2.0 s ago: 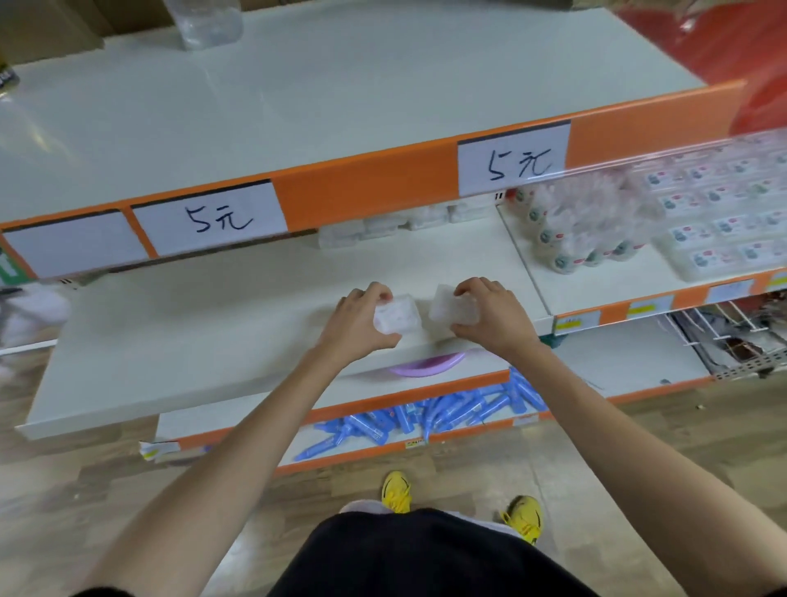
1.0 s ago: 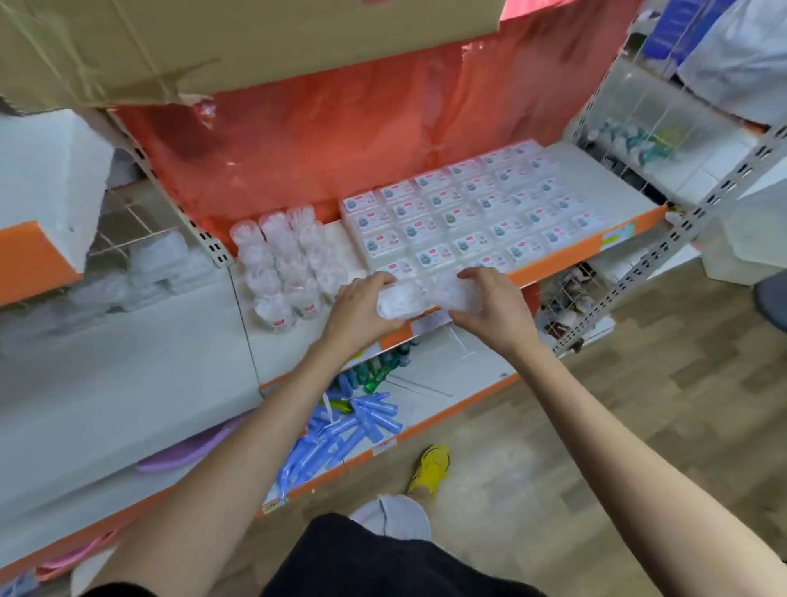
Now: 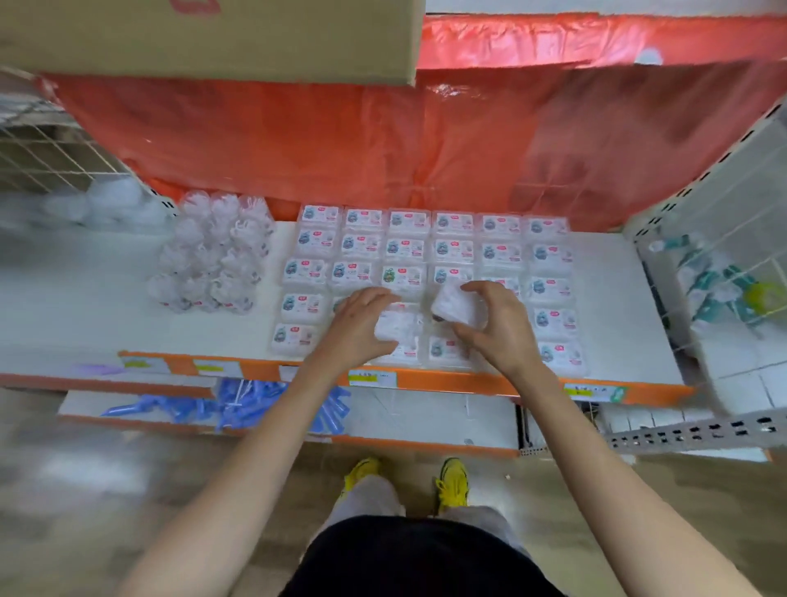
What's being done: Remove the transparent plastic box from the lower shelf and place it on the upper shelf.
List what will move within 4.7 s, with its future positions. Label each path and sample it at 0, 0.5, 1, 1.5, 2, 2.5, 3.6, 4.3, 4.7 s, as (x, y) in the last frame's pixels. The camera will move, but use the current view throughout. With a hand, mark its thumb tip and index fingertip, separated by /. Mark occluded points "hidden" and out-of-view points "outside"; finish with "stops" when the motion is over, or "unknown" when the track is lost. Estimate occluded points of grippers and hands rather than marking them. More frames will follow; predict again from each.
transparent plastic box with label: (457, 305) (474, 305) (480, 307) (466, 299) (465, 301) (469, 293) (521, 295) (503, 283) (506, 280)
transparent plastic box with label: (395, 326) (394, 323) (394, 323) (394, 323) (394, 323) (394, 323) (394, 323) (394, 323) (409, 315)
left hand: (394, 341)/(395, 299) (455, 296)/(447, 294) (461, 303)/(452, 294) (448, 283)/(445, 284) (444, 302)/(451, 267) (457, 295)/(450, 281) (474, 321)/(477, 307) (482, 345)/(477, 315) (416, 334)/(395, 291)
right hand: (454, 323)/(464, 288) (469, 327)/(471, 282) (501, 301)/(505, 288) (483, 312)/(489, 283) (485, 290)/(483, 285) (479, 304)/(483, 287) (507, 313)/(531, 283) (501, 304)/(513, 281) (511, 301)/(512, 288)

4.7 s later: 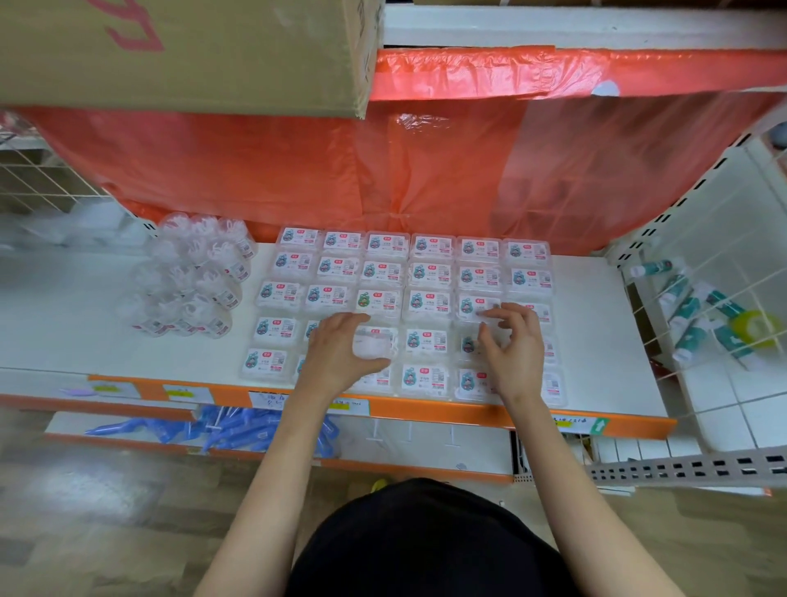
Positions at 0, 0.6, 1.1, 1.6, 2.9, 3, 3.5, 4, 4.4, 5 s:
transparent plastic box with label: (371, 345) (417, 344) (443, 334) (438, 334) (460, 340) (461, 342) (539, 316) stops
left hand: (387, 361)/(368, 316) (422, 363)/(413, 314) (396, 299)/(401, 318) (416, 325)/(414, 319) (434, 318)/(452, 313) (439, 317)/(456, 313) (467, 372)/(463, 337) (475, 382)/(469, 342) (466, 373)/(456, 338) (221, 383)/(198, 356)
right hand: (484, 328)/(486, 315) (437, 330)/(446, 318) (463, 332)/(470, 317) (463, 352)/(459, 323) (453, 362)/(461, 317) (454, 362)/(463, 319) (527, 334)/(555, 300) (525, 332)/(552, 299) (524, 334)/(551, 295) (290, 366)/(293, 331)

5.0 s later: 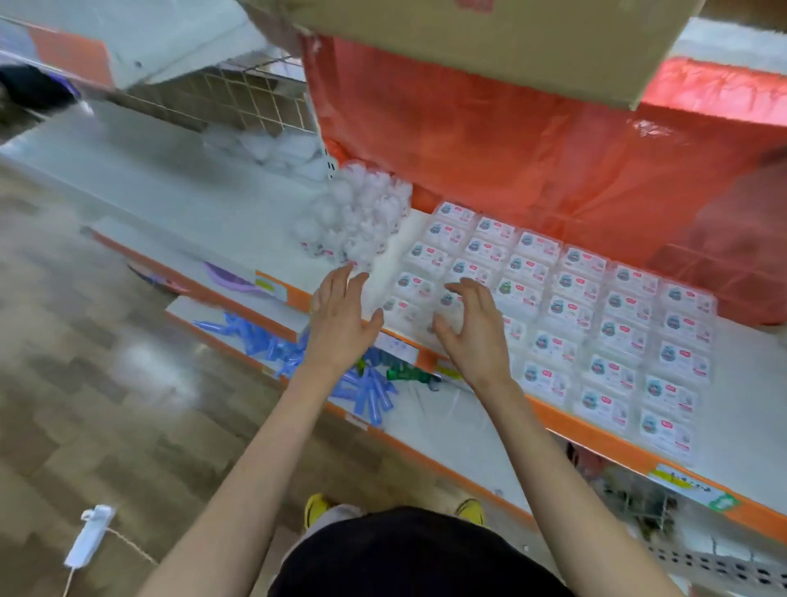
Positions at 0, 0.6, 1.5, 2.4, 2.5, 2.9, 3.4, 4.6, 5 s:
transparent plastic box with label: hidden (219, 136) (219, 136) (205, 145) (193, 155) (148, 182) (151, 189) (263, 259) (376, 294)
transparent plastic box with label: hidden hidden hidden (265, 158) (252, 169) (215, 211) (208, 223) (341, 293) (458, 341)
left hand: (378, 311)/(362, 282) (142, 256)/(129, 224) (177, 161)/(181, 133) (199, 153)/(212, 139) (185, 161)/(199, 147) (142, 189)/(159, 174) (141, 199)/(154, 182) (249, 272)/(276, 240) (362, 307)/(390, 275)
right hand: (438, 318)/(447, 290) (205, 251)/(219, 227) (220, 152)/(235, 131) (230, 163)/(235, 143) (218, 173)/(223, 153) (186, 224)/(187, 202) (171, 221)/(185, 204) (295, 298)/(315, 279) (421, 339)/(446, 324)

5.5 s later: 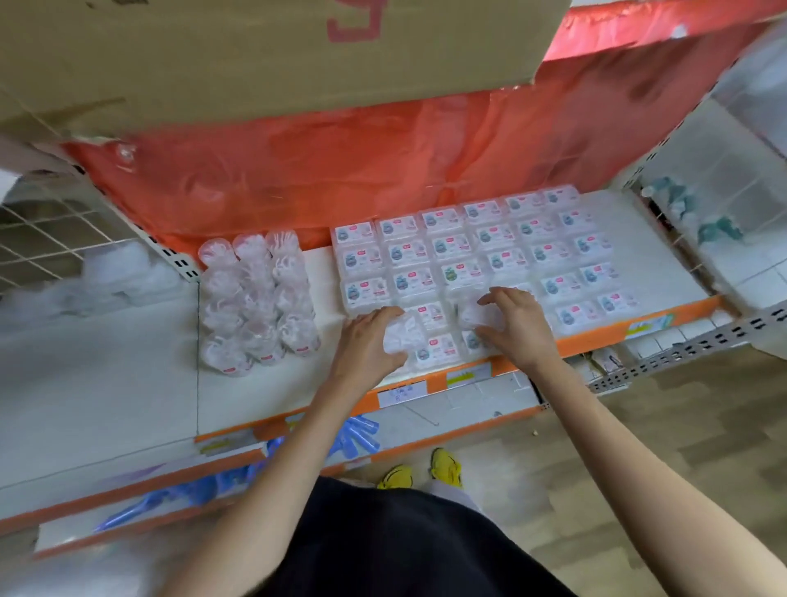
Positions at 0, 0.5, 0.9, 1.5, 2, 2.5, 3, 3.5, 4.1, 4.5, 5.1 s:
transparent plastic box with label: (403, 332) (432, 320) (416, 308) (383, 329) (382, 328) (385, 337) (379, 332) (374, 330) (383, 326) stops
transparent plastic box with label: (480, 314) (482, 312) (485, 311) (485, 311) (485, 311) (485, 311) (485, 311) (485, 311) (485, 311) (478, 310) (428, 315)
left hand: (406, 355)/(400, 312) (426, 344)/(414, 301) (401, 306)/(378, 291) (360, 335)/(349, 313) (366, 326)/(356, 315) (360, 331)/(365, 317) (355, 367)/(344, 346) (367, 380)/(350, 354) (366, 366)/(346, 342) (400, 335)/(393, 314) (406, 305)/(409, 309)
right hand: (481, 333)/(485, 306) (447, 306)/(453, 291) (423, 317)/(424, 299) (411, 322)/(400, 307) (397, 328)/(398, 310) (394, 357)/(395, 311) (388, 349)/(394, 320) (386, 348)/(390, 320) (400, 336)/(404, 318) (465, 326)/(479, 299) (436, 337)/(436, 296)

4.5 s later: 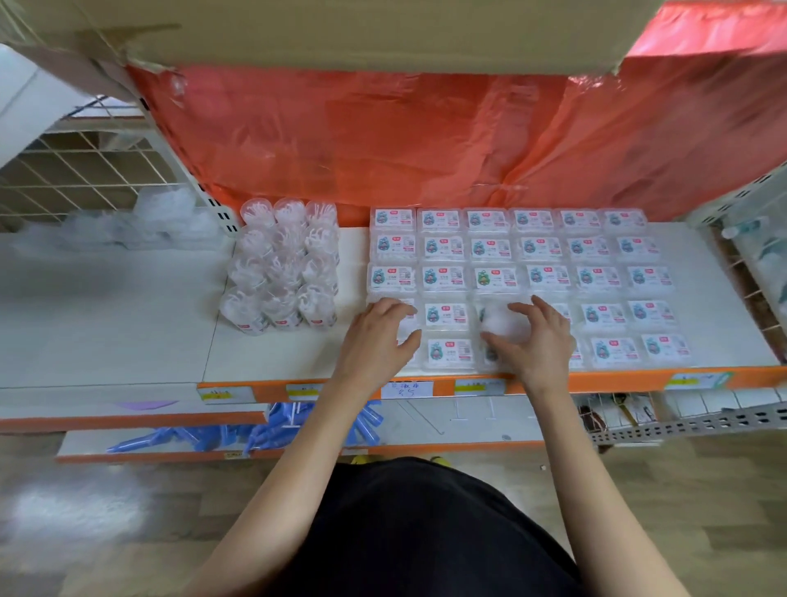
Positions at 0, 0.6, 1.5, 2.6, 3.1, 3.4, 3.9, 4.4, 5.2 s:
transparent plastic box with label: (505, 322) (450, 314) (416, 322) (424, 304) (446, 314) (452, 315) (445, 313) hidden hidden
left hand: (416, 327)/(414, 306) (427, 298)/(430, 303) (399, 298)/(400, 293) (406, 301)/(409, 284) (400, 308)/(407, 292) (396, 336)/(397, 310) (396, 333)/(396, 307) (339, 331)/(331, 303) outside
right hand: (487, 335)/(508, 309) (452, 338)/(461, 296) (439, 331)/(428, 305) (433, 328)/(457, 285) (439, 334)/(462, 286) (446, 335)/(469, 296) (448, 339)/(462, 309) (405, 332)/(409, 304) (99, 389)/(106, 351)

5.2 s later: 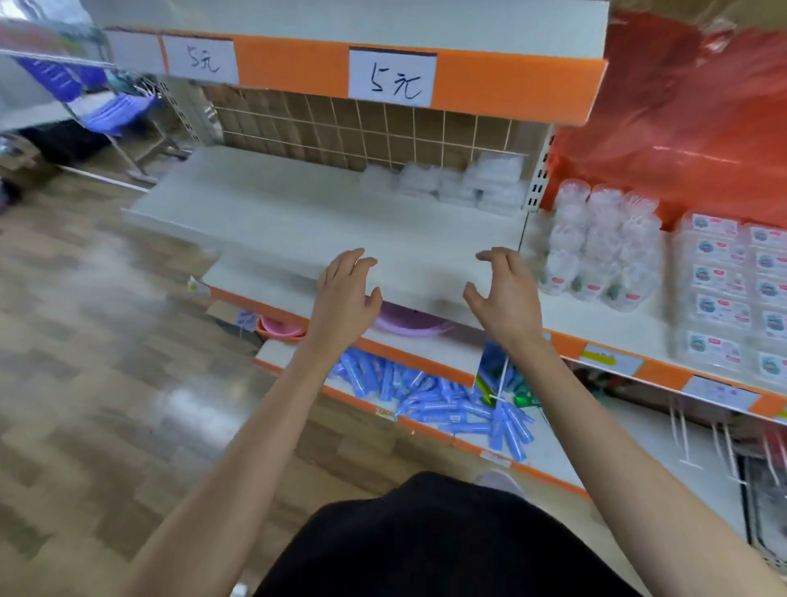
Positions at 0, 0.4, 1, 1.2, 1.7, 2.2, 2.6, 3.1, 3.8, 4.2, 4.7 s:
transparent plastic box: (419, 179) (419, 179) (419, 179) (419, 179) (421, 177) (381, 207) (361, 239) (369, 243) (500, 283) (616, 286) (780, 291)
transparent plastic box: (498, 167) (498, 167) (498, 167) (498, 167) (497, 169) (439, 227) (424, 262) (426, 262) (559, 300) (671, 313) outside
left hand: (372, 290)/(369, 263) (379, 244)/(375, 218) (400, 196)/(403, 166) (409, 190)/(410, 162) (419, 189)/(429, 167) (375, 212)/(388, 194) (357, 249)/(369, 231) (363, 253)/(380, 233) (496, 291)/(512, 258) (614, 302)/(632, 263) (780, 309)/outside
right hand: (471, 287)/(481, 261) (461, 235)/(474, 209) (476, 195)/(492, 158) (477, 186)/(488, 157) (483, 178)/(488, 158) (424, 238)/(428, 222) (411, 277)/(414, 259) (412, 271)/(424, 254) (554, 315)/(565, 280) (665, 330)/(690, 298) outside

